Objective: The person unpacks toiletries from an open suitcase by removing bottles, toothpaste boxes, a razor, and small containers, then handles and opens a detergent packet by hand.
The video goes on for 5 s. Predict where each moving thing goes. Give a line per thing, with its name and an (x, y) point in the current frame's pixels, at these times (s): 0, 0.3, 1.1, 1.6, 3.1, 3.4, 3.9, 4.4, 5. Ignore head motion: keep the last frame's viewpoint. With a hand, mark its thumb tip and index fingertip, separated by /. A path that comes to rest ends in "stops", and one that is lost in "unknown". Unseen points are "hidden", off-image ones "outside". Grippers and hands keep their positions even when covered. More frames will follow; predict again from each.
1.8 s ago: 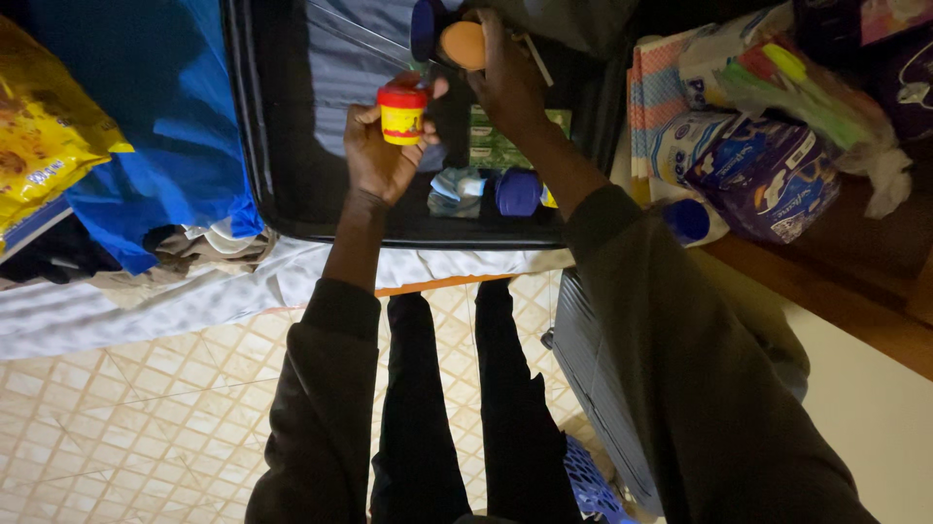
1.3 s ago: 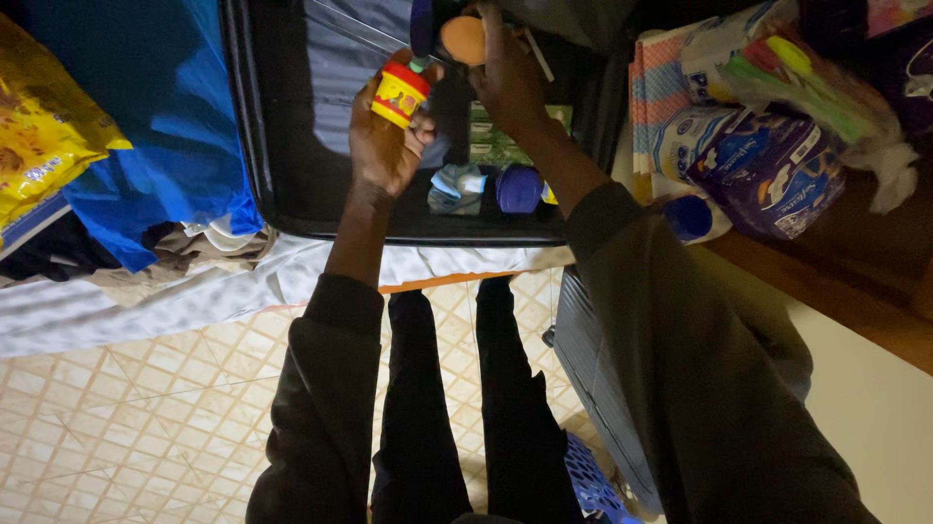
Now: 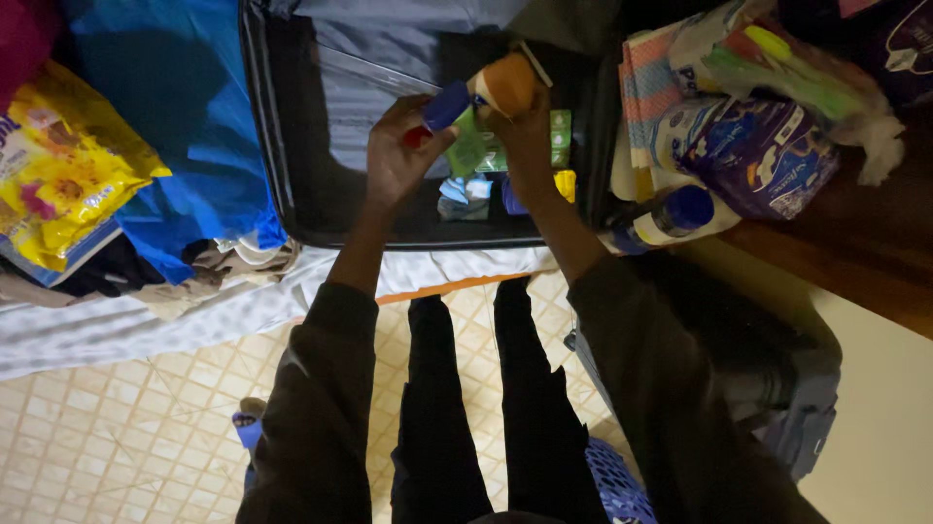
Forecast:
small yellow jar with red lid: (417, 140) (423, 171) (417, 166) outside hidden hidden hidden hidden outside
cream lotion bottle with orange cap: (503, 90) (516, 127) (496, 121) outside outside outside outside outside outside
green lotion bottle with blue cap: (459, 131) (473, 180) (468, 159) outside outside outside outside outside outside
left hand: (455, 130)/(443, 108) (463, 162)/(463, 142) (364, 106)/(416, 118) outside outside outside outside outside outside
right hand: (486, 115)/(513, 77) (511, 159)/(518, 132) (452, 192)/(507, 131) (119, 8)/outside outside outside outside outside outside

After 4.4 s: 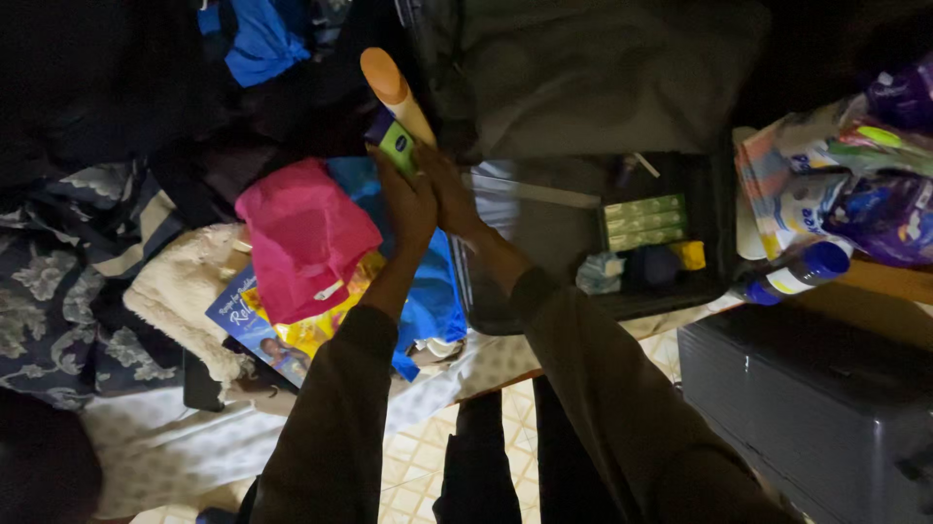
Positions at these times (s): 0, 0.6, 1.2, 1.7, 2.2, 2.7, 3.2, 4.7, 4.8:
cream lotion bottle with orange cap: (399, 99) (468, 142) stops
green lotion bottle with blue cap: (397, 146) (458, 194) stops
bunch of Pepsodent toothpaste boxes: (643, 223) (643, 223) (643, 223) (706, 279) (700, 273) (719, 273) (728, 270) (742, 290) (749, 273)
left hand: (420, 173)/(374, 148) (554, 258)/(562, 233) (639, 292)/(636, 274) (673, 313)/(662, 285) (673, 282)/(645, 261) (694, 285)/(671, 265) (702, 283)/(667, 258) (710, 253)/(689, 249) (714, 249)/(697, 243)
right hand: (422, 182)/(418, 151) (560, 257)/(557, 241) (692, 294)/(693, 280) (750, 325)/(748, 304) (743, 323)/(756, 295) (745, 332)/(755, 293) (753, 343)/(760, 299) (772, 315)/(792, 289) (774, 319)/(796, 293)

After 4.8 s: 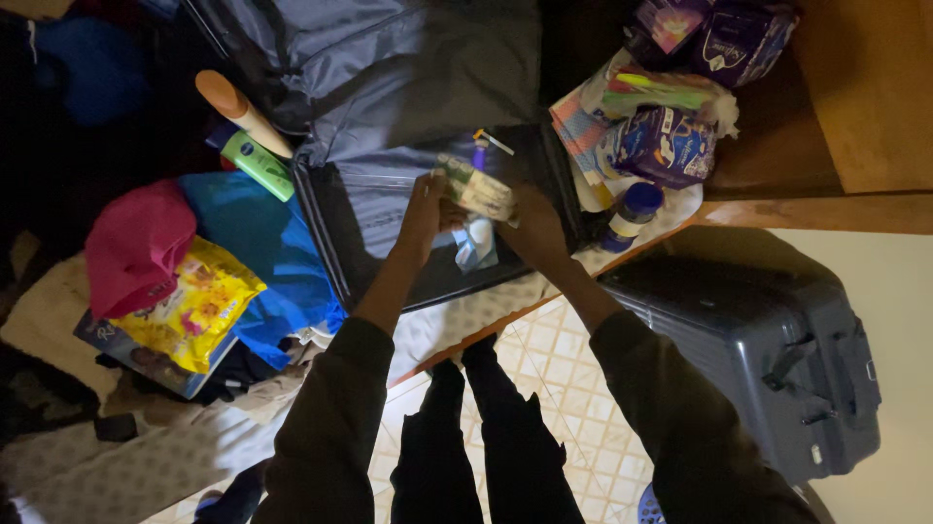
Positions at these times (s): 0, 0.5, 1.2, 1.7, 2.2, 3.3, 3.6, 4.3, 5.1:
bunch of Pepsodent toothpaste boxes: (475, 191) (473, 177) (491, 178) (503, 209) (482, 241) (615, 211) (645, 195) (682, 137) (606, 155)
left hand: (440, 175)/(445, 177) (461, 180)/(455, 169) (479, 177)/(465, 180) (492, 204)/(473, 194) (475, 259)/(447, 232) (647, 236)/(575, 198) (656, 212)/(584, 184) (730, 133)/(641, 135) (606, 147)/(584, 165)
right hand: (496, 222)/(506, 199) (486, 208)/(507, 171) (503, 204)/(526, 177) (515, 255)/(542, 197) (510, 295)/(534, 224) (708, 274)/(703, 137) (766, 277)/(747, 125) (800, 173)/(737, 72) (662, 156)/(629, 127)

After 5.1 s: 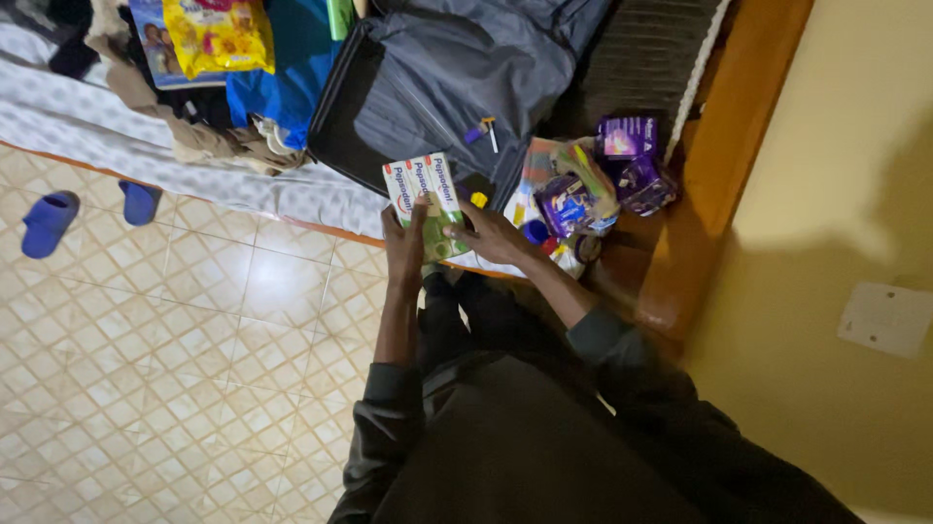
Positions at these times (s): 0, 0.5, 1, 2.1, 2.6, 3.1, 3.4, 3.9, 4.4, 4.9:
bunch of Pepsodent toothpaste boxes: (426, 208) (442, 183) (453, 187) (447, 194) (445, 203) (444, 190) (440, 187) (435, 188) (348, 228) (354, 223)
left hand: (419, 201)/(410, 203) (443, 173)/(430, 172) (456, 178)/(441, 181) (423, 177)/(428, 189) (417, 185)/(429, 196) (393, 164)/(405, 172) (398, 170)/(420, 167) (397, 181)/(413, 180) (334, 219)/(320, 226) (354, 233)/(336, 234)
right hand: (446, 233)/(451, 205) (459, 200)/(463, 175) (467, 189)/(469, 172) (442, 167)/(449, 175) (438, 175)/(448, 182) (440, 163)/(448, 177) (441, 162)/(448, 172) (429, 183)/(440, 166) (365, 234)/(354, 206) (384, 206)/(380, 206)

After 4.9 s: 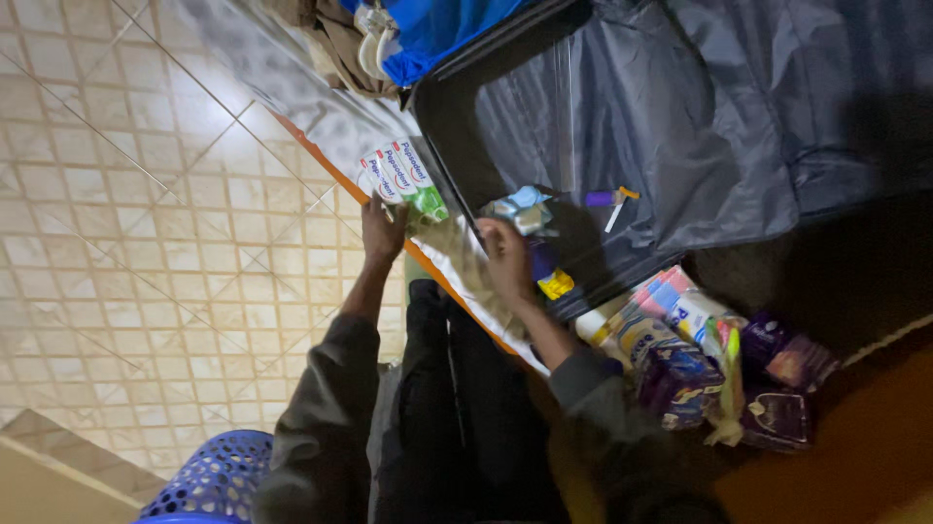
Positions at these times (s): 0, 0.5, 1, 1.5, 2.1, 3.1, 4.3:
bunch of Pepsodent toothpaste boxes: (404, 185) (427, 209) stops
light blue patterned cloth: (520, 211) (526, 212) (539, 227) (532, 224) (540, 229) (388, 183) (410, 202)
left hand: (405, 208)/(380, 190) (481, 241)/(458, 209) (529, 238)/(527, 218) (531, 235)/(525, 221) (555, 233)/(545, 224) (420, 209)/(370, 195) (520, 266)/(518, 254)
right hand: (482, 229)/(475, 222) (507, 230)/(493, 200) (519, 236)/(520, 221) (547, 229)/(564, 220) (557, 233)/(562, 225) (524, 250)/(523, 237) (525, 287)/(532, 249)

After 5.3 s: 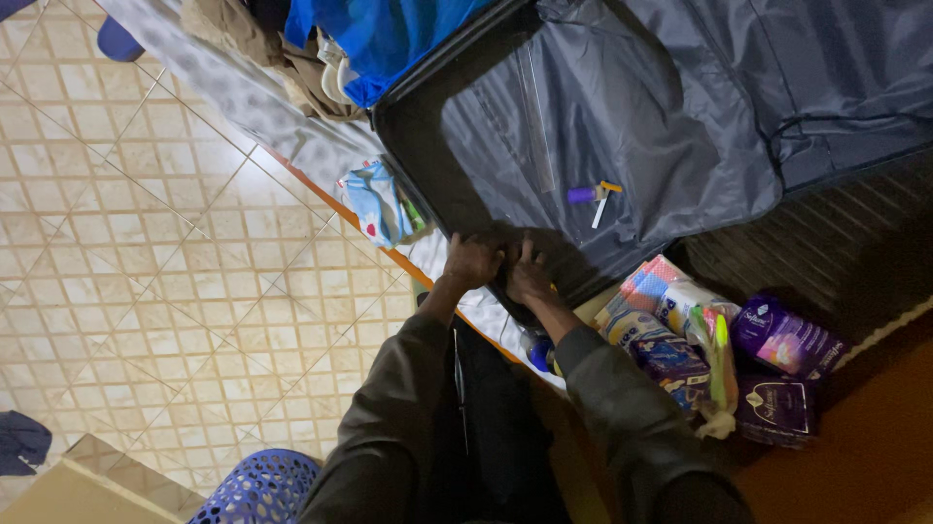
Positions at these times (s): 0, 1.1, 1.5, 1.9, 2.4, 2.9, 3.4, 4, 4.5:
left hand: (501, 256)/(501, 244) (503, 267)/(502, 239) stops

